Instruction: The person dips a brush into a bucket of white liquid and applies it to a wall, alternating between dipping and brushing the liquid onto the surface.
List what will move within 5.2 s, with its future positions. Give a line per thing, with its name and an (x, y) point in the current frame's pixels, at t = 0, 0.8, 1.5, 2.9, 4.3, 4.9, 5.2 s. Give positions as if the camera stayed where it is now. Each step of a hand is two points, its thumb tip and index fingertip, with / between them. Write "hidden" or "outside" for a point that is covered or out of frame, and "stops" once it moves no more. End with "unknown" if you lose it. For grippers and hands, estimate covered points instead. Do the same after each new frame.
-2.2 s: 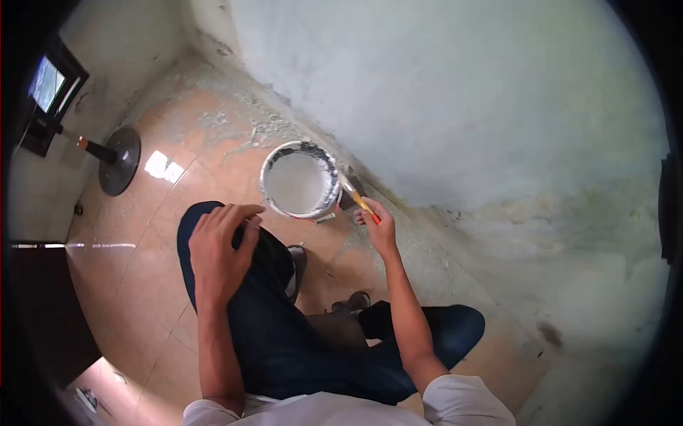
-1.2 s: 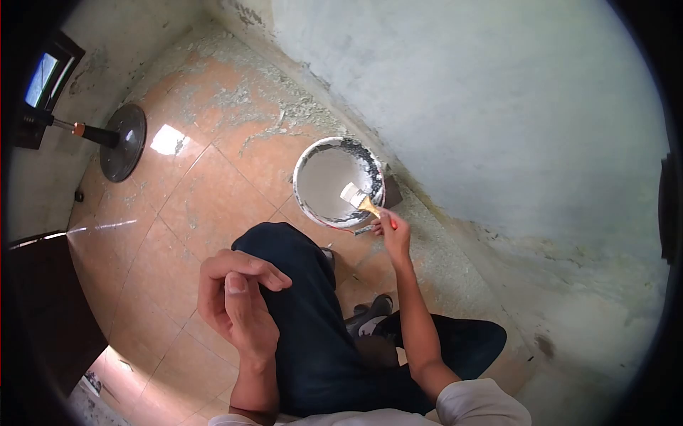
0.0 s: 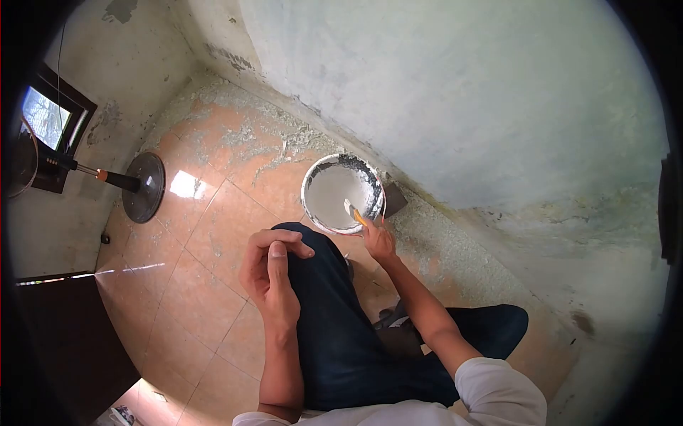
paintbrush with yellow and orange handle: (359, 217) (364, 223) (463, 248) (473, 233) (453, 235) (470, 224) (462, 224)
left hand: (273, 240)/(293, 235) (301, 228)/(319, 224) (448, 260)/(448, 256) (515, 212)/(511, 212) (516, 212)/(512, 212) (518, 213)/(514, 213) (520, 215)/(515, 217)
right hand: (364, 228)/(366, 219) (371, 233)/(374, 232) (462, 258)/(454, 256) (470, 237)/(462, 242) (454, 233)/(441, 243) (468, 226)/(458, 228) (464, 226)/(453, 229)

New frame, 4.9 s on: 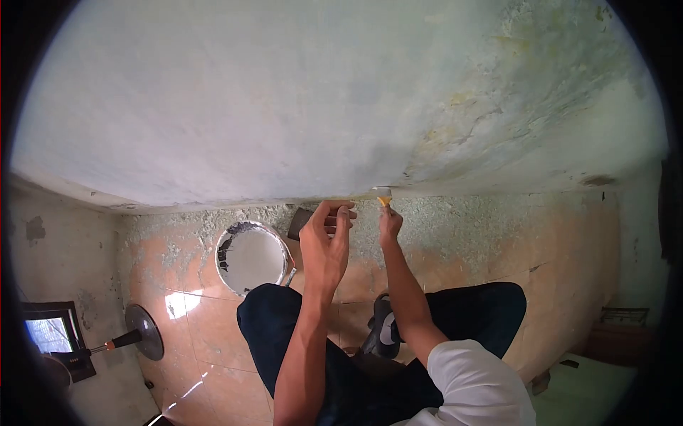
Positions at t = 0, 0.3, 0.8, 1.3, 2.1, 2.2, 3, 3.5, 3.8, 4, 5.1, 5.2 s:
paintbrush with yellow and orange handle: (384, 199) (379, 204) (383, 210) (377, 222) (377, 213) (376, 204) (379, 204) (374, 213) (373, 214) (363, 203) (359, 227) (359, 222)
left hand: (344, 208)/(348, 206) (351, 206)/(356, 207) (351, 203)/(354, 202) (352, 206)/(358, 204) (341, 207)/(351, 200) (346, 210)/(356, 203) (343, 209)/(353, 203) (336, 204)/(346, 199) (334, 203)/(344, 198) (337, 206)/(347, 202) (317, 205)/(324, 196) (313, 204)/(320, 193)
right hand: (383, 203)/(375, 212) (381, 205)/(373, 214) (383, 215)/(374, 221) (377, 223)/(373, 228) (374, 215)/(375, 217) (375, 209)/(374, 209) (380, 211)/(381, 216) (378, 213)/(374, 220) (375, 219)/(373, 226) (365, 209)/(363, 214) (363, 233)/(362, 231) (358, 228)/(359, 224)

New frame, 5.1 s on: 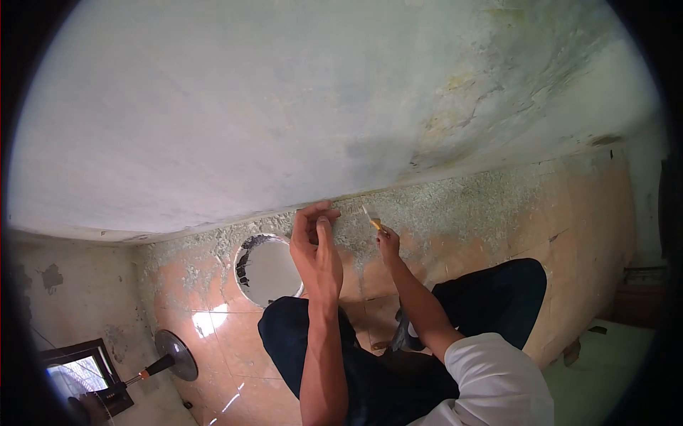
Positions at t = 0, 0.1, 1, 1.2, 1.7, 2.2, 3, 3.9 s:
paintbrush with yellow and orange handle: (374, 223) (372, 218) (366, 223) (352, 205) (369, 198) (383, 207) (421, 166) (397, 182)
left hand: (324, 218)/(330, 206) (320, 218)/(325, 204) (312, 218)/(316, 204) (308, 218)/(310, 202) (299, 216)/(297, 198) (303, 209)/(301, 192) (283, 224)/(285, 203) (239, 257)/(239, 232)
right hand: (378, 228)/(377, 226) (372, 224)/(373, 219) (368, 230)/(367, 228) (351, 210)/(349, 208) (370, 207)/(368, 206) (383, 215)/(381, 214) (435, 186)/(420, 179) (398, 196)/(398, 178)

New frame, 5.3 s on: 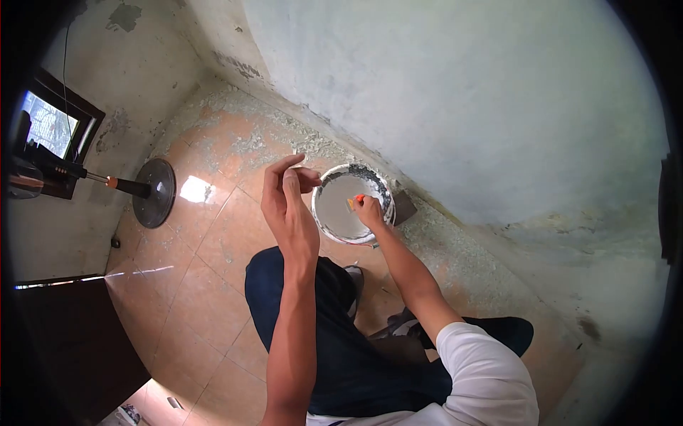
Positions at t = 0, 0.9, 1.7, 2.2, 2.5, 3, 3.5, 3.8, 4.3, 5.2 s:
paintbrush with yellow and orange handle: (353, 202) (399, 214) (382, 228) (383, 231) (420, 229) (609, 241) hidden hidden hidden hidden
left hand: (289, 169)/(302, 157) (321, 156)/(334, 147) (333, 158)/(347, 149) (355, 152)/(368, 145) (414, 154)/(425, 147) (527, 225)/(531, 221) (525, 220)/(527, 217) (508, 216)/(508, 213) (505, 211)/(505, 208) (506, 226)/(506, 223)
right hand: (352, 197)/(355, 201) (419, 213)/(407, 211) (394, 226)/(386, 227) (395, 231)/(390, 232) (436, 237)/(426, 237) (618, 265)/(611, 255) unknown

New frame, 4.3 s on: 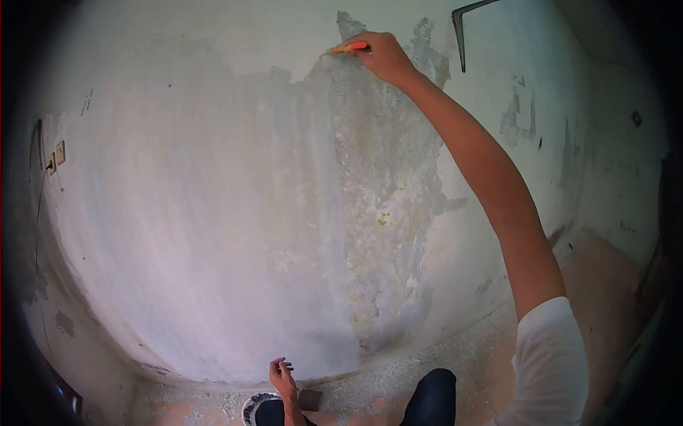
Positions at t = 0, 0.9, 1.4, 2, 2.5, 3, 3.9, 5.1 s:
paintbrush with yellow and orange handle: (344, 48) (350, 160) (337, 56) (350, 119) (362, 276) (354, 201) (356, 307) (355, 236)
left hand: (280, 361)/(284, 359) (289, 365)/(292, 363) (288, 362)/(291, 360) (282, 365)/(286, 364) (281, 373)/(283, 371) (289, 374)/(291, 372) (291, 390)/(293, 387) (301, 387)/(301, 386)
right hand: (349, 48)/(344, 43) (361, 162)/(354, 158) (342, 57)/(340, 52) (362, 121)/(349, 113) (371, 278)/(357, 274) (362, 217)/(356, 208) (364, 304)/(356, 299) (362, 252)/(357, 241)

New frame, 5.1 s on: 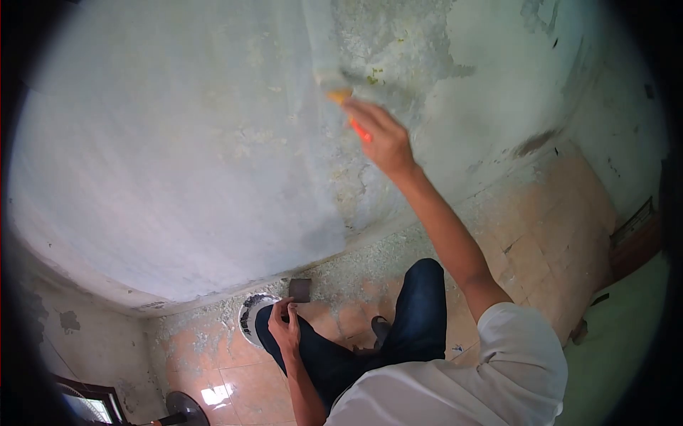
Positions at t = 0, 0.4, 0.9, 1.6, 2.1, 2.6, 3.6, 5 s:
paintbrush with yellow and orange handle: (340, 98) (334, 171) (336, 160) (341, 173) (340, 146) (338, 193) (328, 134) hidden
right hand: (351, 122)/(345, 106) (341, 182)/(335, 173) (347, 178)/(340, 174) (350, 191)/(345, 185) (350, 170)/(342, 165) (346, 199)/(339, 196) (342, 136)/(332, 135) unknown

